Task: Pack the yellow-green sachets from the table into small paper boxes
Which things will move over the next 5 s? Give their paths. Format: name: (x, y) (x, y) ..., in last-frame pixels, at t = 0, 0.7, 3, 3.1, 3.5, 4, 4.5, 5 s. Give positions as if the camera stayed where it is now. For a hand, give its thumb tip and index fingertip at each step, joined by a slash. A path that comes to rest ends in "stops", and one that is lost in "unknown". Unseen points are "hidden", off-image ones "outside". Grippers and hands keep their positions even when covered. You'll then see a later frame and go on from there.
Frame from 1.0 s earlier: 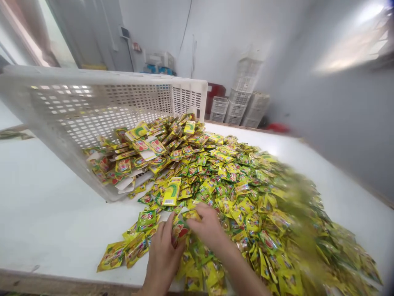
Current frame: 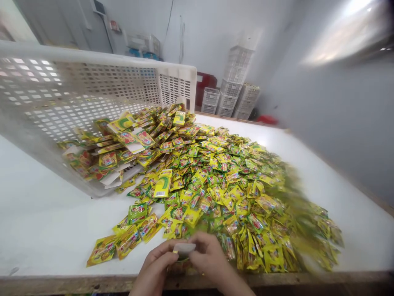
small yellow-green paper box: (163, 183) (163, 183) (163, 183) (163, 183) (162, 179) (160, 225) (169, 236) (166, 240)
yellow-green sachet: hidden hidden hidden hidden hidden (184, 189) (181, 207) (169, 227)
right hand: (185, 253)/(185, 250) (179, 248)/(180, 246) (197, 219)/(194, 219) (189, 216)/(187, 216) (171, 205)/(168, 201) (182, 196)/(181, 192) (178, 214)/(177, 209) (177, 236)/(175, 238)

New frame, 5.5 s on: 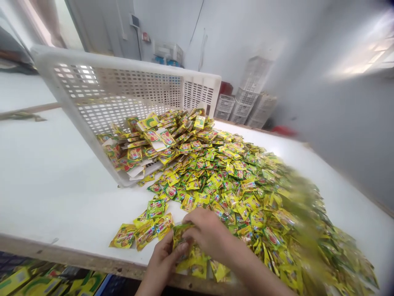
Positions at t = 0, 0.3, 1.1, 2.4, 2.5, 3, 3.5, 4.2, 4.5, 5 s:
small yellow-green paper box: (181, 243) (182, 244) (185, 247) (188, 261) (187, 270) hidden hidden hidden hidden hidden
yellow-green sachet: hidden hidden hidden hidden hidden hidden (180, 251) (196, 222) (204, 214) (217, 200)
left hand: (188, 243)/(190, 232) (187, 244)/(189, 230) (183, 245)/(184, 228) (179, 273)/(187, 258) (180, 281)/(192, 266) unknown
right hand: (187, 231)/(183, 229) (179, 254)/(184, 247) (193, 239)/(194, 232) (196, 264)/(188, 261) (201, 280)/(190, 278) (199, 212)/(198, 209) (178, 251)/(185, 242) (194, 233)/(194, 235) unknown

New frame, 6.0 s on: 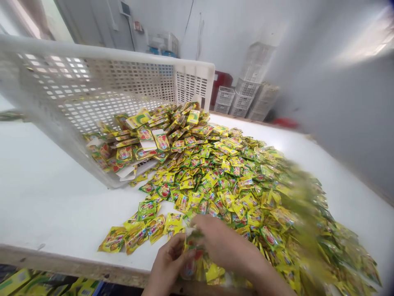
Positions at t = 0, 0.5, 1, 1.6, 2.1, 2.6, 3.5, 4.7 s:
yellow-green sachet: hidden hidden hidden hidden hidden (176, 238) (213, 216) (207, 207)
left hand: (196, 251)/(197, 242) (188, 254)/(189, 244) (181, 246)/(183, 239) (183, 261)/(186, 248) unknown
right hand: (202, 241)/(194, 239) (193, 251)/(188, 256) (189, 244)/(184, 243) (192, 260)/(185, 255) (205, 208)/(204, 205) (177, 232)/(183, 237) (211, 220)/(210, 217) (208, 207)/(203, 202)

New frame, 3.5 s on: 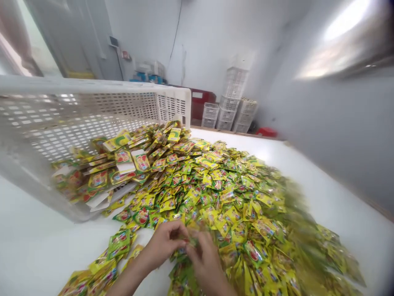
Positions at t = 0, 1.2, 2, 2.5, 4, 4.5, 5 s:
small yellow-green paper box: hidden (160, 254) (147, 288) outside outside hidden hidden
yellow-green sachet: (192, 240) (185, 231) hidden hidden hidden hidden hidden
yellow-green sachet: hidden hidden hidden hidden hidden (121, 244) (120, 255)
left hand: (188, 245)/(189, 242) (159, 246)/(158, 243) (157, 283)/(161, 265) outside/(148, 283) (136, 288)/(142, 278) unknown
right hand: (191, 246)/(190, 242) (185, 231)/(181, 226) (161, 274)/(155, 266) (160, 291)/(157, 291) (156, 263)/(154, 257) (127, 248)/(129, 244) (123, 265)/(123, 249)

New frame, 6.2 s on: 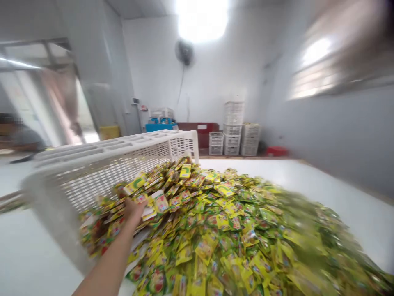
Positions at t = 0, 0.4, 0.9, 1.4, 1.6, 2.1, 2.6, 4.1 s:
small yellow-green paper box: (144, 205) (148, 248) outside outside outside outside outside outside

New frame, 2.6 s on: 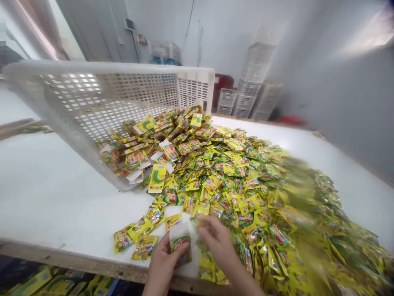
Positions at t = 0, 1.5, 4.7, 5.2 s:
small yellow-green paper box: (158, 178) (158, 178) hidden (189, 283)
left hand: (189, 239)/(186, 227) (183, 248)/(186, 238) (129, 213)/(137, 202) (186, 261)/(190, 247)
right hand: (198, 228)/(196, 221) (188, 244)/(187, 243) unknown

